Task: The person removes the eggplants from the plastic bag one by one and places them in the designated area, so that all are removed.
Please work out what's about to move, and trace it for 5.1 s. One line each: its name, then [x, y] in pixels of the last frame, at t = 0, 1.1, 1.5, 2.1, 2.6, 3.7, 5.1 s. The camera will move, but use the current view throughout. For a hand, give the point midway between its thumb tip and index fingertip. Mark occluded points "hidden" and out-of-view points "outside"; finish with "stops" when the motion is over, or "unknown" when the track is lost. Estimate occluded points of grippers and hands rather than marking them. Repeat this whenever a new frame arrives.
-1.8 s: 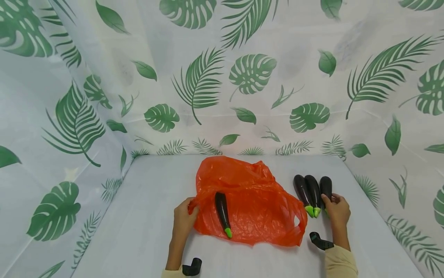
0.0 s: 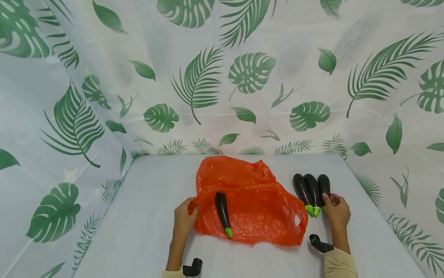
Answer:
right hand: [337, 194] [351, 185] [337, 181] [320, 177] [292, 183] [238, 212] [232, 214]

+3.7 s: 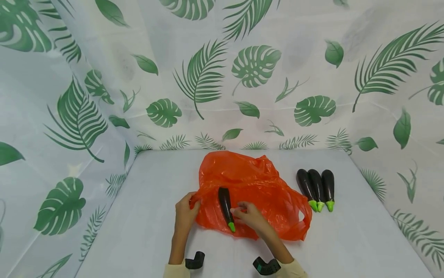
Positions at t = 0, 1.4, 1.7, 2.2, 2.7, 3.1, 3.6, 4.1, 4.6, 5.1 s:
dark purple eggplant with green stem: [225, 207] [226, 207] [228, 210] [229, 214] [227, 225] [234, 220] [257, 202] [289, 181] [331, 175] [347, 186]
right hand: [241, 208] [235, 210] [236, 211] [238, 216] [238, 229] [247, 225] [268, 207] [300, 186] [338, 181] [351, 188]

